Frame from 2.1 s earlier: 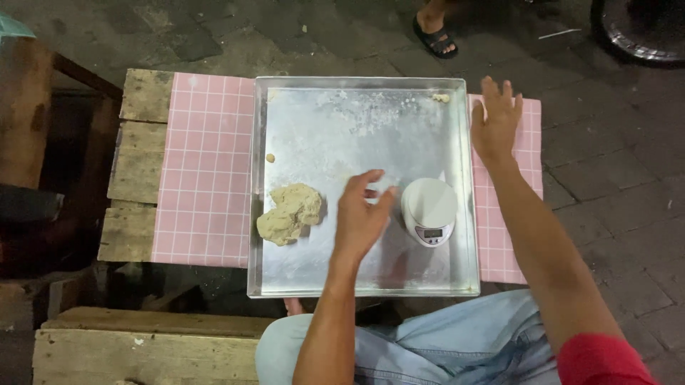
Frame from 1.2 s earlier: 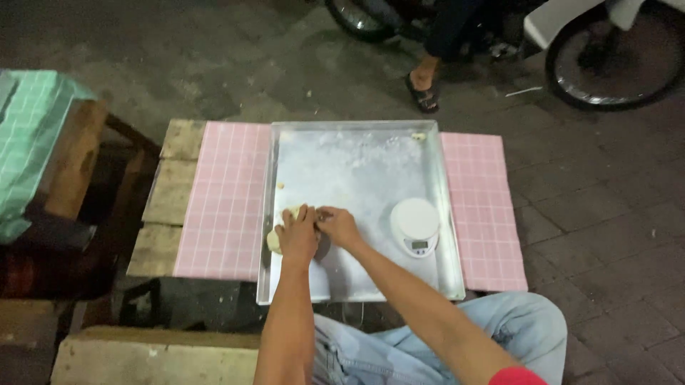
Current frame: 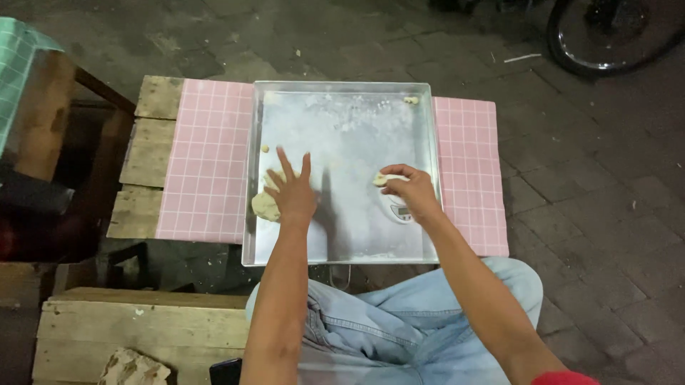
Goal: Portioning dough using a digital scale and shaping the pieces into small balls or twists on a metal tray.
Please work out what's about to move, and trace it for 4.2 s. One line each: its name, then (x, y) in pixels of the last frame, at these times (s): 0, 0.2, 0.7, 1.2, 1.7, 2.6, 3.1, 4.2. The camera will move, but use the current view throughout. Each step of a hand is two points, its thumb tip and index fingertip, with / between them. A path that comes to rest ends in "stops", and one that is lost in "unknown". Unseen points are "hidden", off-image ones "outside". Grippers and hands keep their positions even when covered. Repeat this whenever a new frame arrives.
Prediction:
small pale dough piece: (380, 181) (400, 177) (407, 184) (397, 183) (336, 164) (376, 174) (404, 181) hidden
left hand: (305, 195)/(304, 156) (309, 175)/(309, 146) (348, 175)/(340, 166) (358, 180)/(351, 173) (338, 167)/(334, 156) (374, 184)/(375, 179) (386, 168)/(384, 156) (373, 179)/(395, 181)
right hand: (387, 186)/(384, 172) (406, 187)/(403, 173) (409, 185)/(410, 176) (409, 186)/(407, 171) (396, 182)/(392, 170) (387, 180)/(377, 176) (416, 175)/(414, 173) (375, 191)/(385, 144)

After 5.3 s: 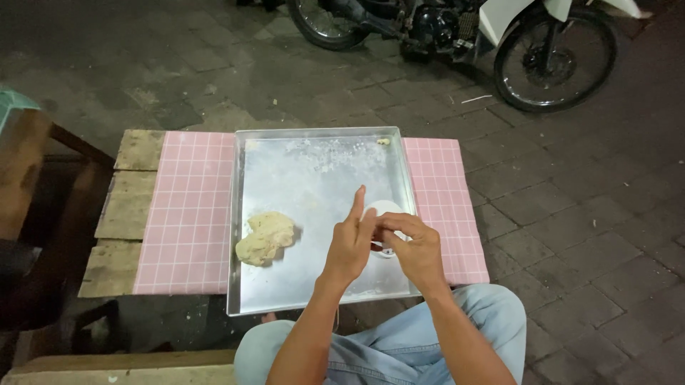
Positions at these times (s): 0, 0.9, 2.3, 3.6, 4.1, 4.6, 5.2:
left hand: (370, 208)/(363, 186) (365, 215)/(380, 209) (363, 209)/(323, 182) (334, 200)/(335, 183) (302, 194)/(290, 177) (224, 195)/(245, 177) (213, 196)/(243, 176)
right hand: (378, 235)/(378, 226) (365, 215)/(361, 185) (368, 215)/(360, 220) (351, 209)/(339, 178) (341, 225)/(337, 202) (312, 241)/(318, 215) (317, 249)/(320, 223)

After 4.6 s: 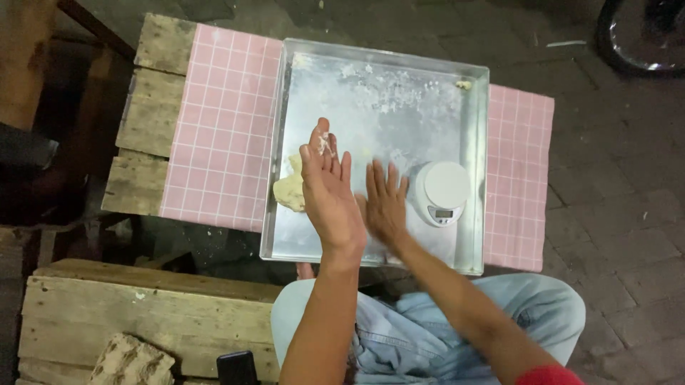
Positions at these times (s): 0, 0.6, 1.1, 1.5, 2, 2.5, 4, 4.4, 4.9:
left hand: (298, 144)/(315, 116) (284, 143)/(314, 114) (271, 142)/(304, 116) (263, 145)/(298, 116) (273, 148)/(308, 116) (256, 146)/(296, 116) (434, 187)/(429, 149) (436, 185)/(434, 151) (421, 191)/(456, 180)
right hand: (356, 191)/(369, 163) (359, 201)/(367, 172) (358, 202)/(371, 170) (377, 160)/(382, 132) (345, 108)/(365, 76) (409, 99)/(401, 87) (414, 197)/(428, 186) (426, 205)/(434, 193) (453, 233)/(458, 146)

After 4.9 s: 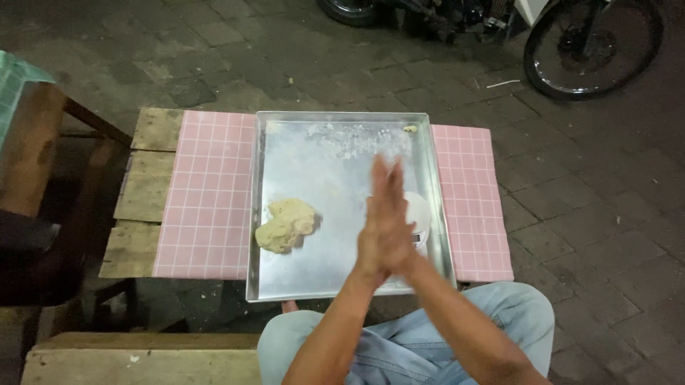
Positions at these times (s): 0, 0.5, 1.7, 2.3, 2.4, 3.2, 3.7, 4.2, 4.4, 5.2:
small pale dough piece: hidden (379, 236) (365, 193) (376, 220) (374, 220) hidden hidden hidden hidden (345, 210)
left hand: (368, 205)/(399, 194) (358, 186)/(374, 172) (342, 171)/(361, 176) (342, 185)/(333, 158) (325, 184)/(314, 157) (262, 187)/(288, 162) (259, 190)/(285, 164) (251, 194)/(279, 167) (242, 197)/(270, 167) (238, 187)/(260, 166)
right hand: (381, 225)/(376, 160) (395, 201)/(392, 160) (365, 185)/(374, 149) (378, 203)/(359, 189) (368, 212)/(356, 191) (339, 228)/(340, 200) (330, 196)/(340, 171) (318, 187)/(329, 163) (325, 200)/(333, 176) (357, 224)/(356, 213)

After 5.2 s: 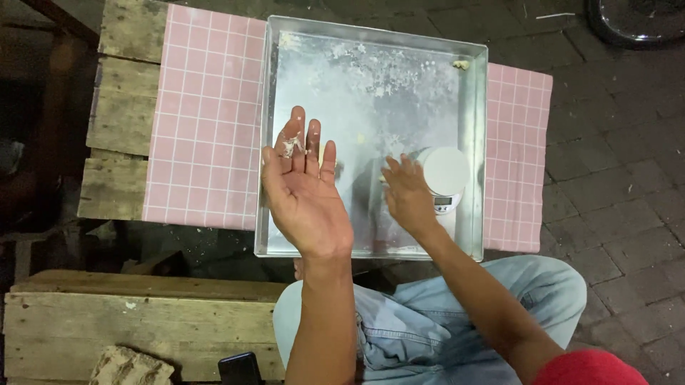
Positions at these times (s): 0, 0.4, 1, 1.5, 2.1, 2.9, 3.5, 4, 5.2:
small pale dough piece: (384, 179) hidden hidden hidden hidden (364, 128) (373, 123) (377, 121) hidden
left hand: (261, 150)/(291, 120) (273, 151)/(305, 125) (275, 150)/(311, 123) (282, 156)/(312, 125) (280, 151)/(308, 117) (296, 144)/(297, 119) (379, 140)/(369, 105) (359, 133)/(365, 115) (368, 152)/(365, 122)
right hand: (380, 185)/(381, 171) (354, 121)/(375, 91) (352, 167)/(363, 137) (350, 149)/(363, 113) (347, 83)/(364, 52) (361, 80)/(368, 54) (383, 136)/(376, 104) (399, 152)/(398, 120) (377, 155)/(378, 126)

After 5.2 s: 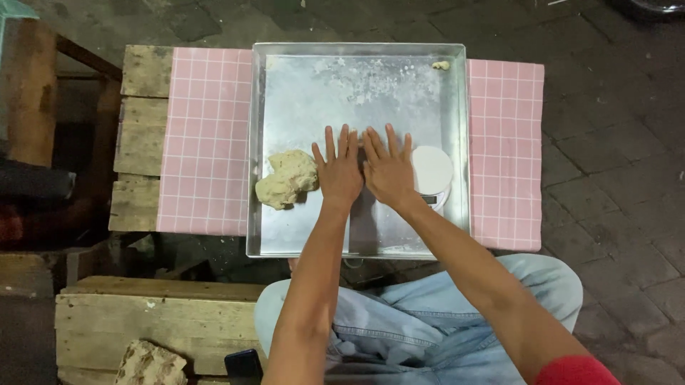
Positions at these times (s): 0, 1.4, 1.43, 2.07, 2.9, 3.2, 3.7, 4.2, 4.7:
small pale dough piece: hidden (362, 164) (362, 164) (361, 170) (368, 171) (369, 174) (364, 164) (371, 176) (369, 174)
left hand: (361, 164)/(356, 135) (355, 186)/(354, 161) (355, 187)/(354, 162) (345, 187)/(346, 160) (354, 192)/(358, 166) (352, 193)/(358, 166) (356, 189)/(361, 163) (351, 190)/(358, 167) (350, 187)/(357, 158)
right hand: (367, 166)/(367, 138) (371, 194)/(374, 166) (372, 195)/(375, 167) (369, 173)/(369, 164) (369, 199)/(374, 172) (375, 185)/(376, 166) (369, 184)/(369, 160) (373, 205)/(378, 179) (379, 174)/(379, 172)

